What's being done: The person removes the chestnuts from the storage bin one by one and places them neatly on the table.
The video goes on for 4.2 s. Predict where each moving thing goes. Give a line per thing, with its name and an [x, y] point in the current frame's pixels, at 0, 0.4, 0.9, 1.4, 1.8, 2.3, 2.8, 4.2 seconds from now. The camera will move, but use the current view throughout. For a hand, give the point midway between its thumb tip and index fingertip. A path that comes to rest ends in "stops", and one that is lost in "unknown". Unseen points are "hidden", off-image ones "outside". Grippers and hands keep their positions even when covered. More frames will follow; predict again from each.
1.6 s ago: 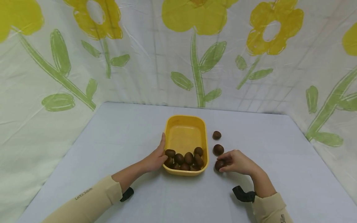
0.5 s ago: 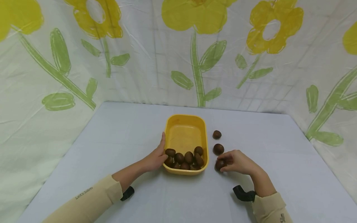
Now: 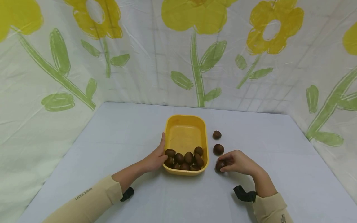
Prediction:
right hand: [217, 166] [218, 161] [215, 150] [202, 141] [191, 139] [180, 139] [173, 141] [167, 151]

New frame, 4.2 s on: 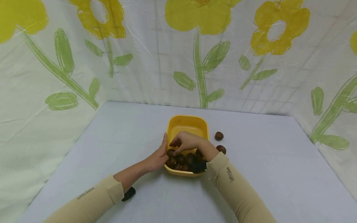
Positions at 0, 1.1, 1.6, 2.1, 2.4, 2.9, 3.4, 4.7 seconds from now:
brown chestnut: [171, 153] [172, 152] [175, 145] [181, 146] [189, 138] [208, 144] [218, 152] [224, 185]
right hand: [169, 151] [169, 153] [172, 146] [178, 146] [186, 139] [205, 143] [215, 153] [221, 185]

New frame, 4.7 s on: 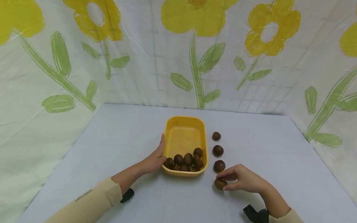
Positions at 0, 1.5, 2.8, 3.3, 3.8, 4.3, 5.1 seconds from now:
brown chestnut: [221, 184] [223, 190] [223, 194] stops
right hand: [218, 184] [219, 189] [213, 157] [204, 143] [193, 139] [181, 139] [172, 142]

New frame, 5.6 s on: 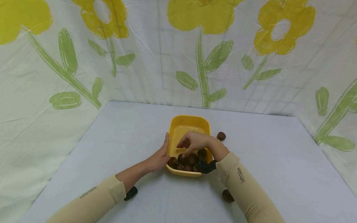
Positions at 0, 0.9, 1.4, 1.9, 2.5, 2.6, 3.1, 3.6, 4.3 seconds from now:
brown chestnut: [182, 159] [182, 159] [182, 159] [182, 158] [182, 158] [182, 158] [181, 157] [181, 155] [185, 141]
right hand: [177, 153] [179, 159] [179, 160] [180, 160] [179, 161] [178, 160] [178, 159] [178, 158] [182, 142]

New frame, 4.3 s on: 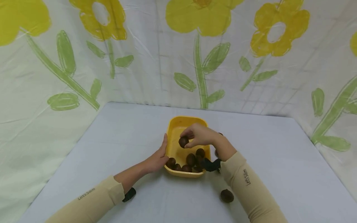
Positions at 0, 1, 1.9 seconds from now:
brown chestnut: [184, 142] [217, 125] [236, 129]
right hand: [180, 143] [215, 125] [233, 128]

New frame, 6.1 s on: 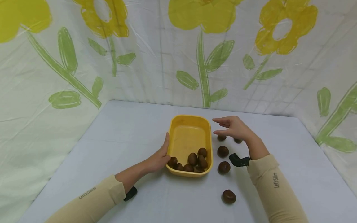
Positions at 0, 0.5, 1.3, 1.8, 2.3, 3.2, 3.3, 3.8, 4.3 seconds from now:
right hand: [211, 127] [196, 129] [187, 137] [183, 144] [185, 153] [187, 161] stops

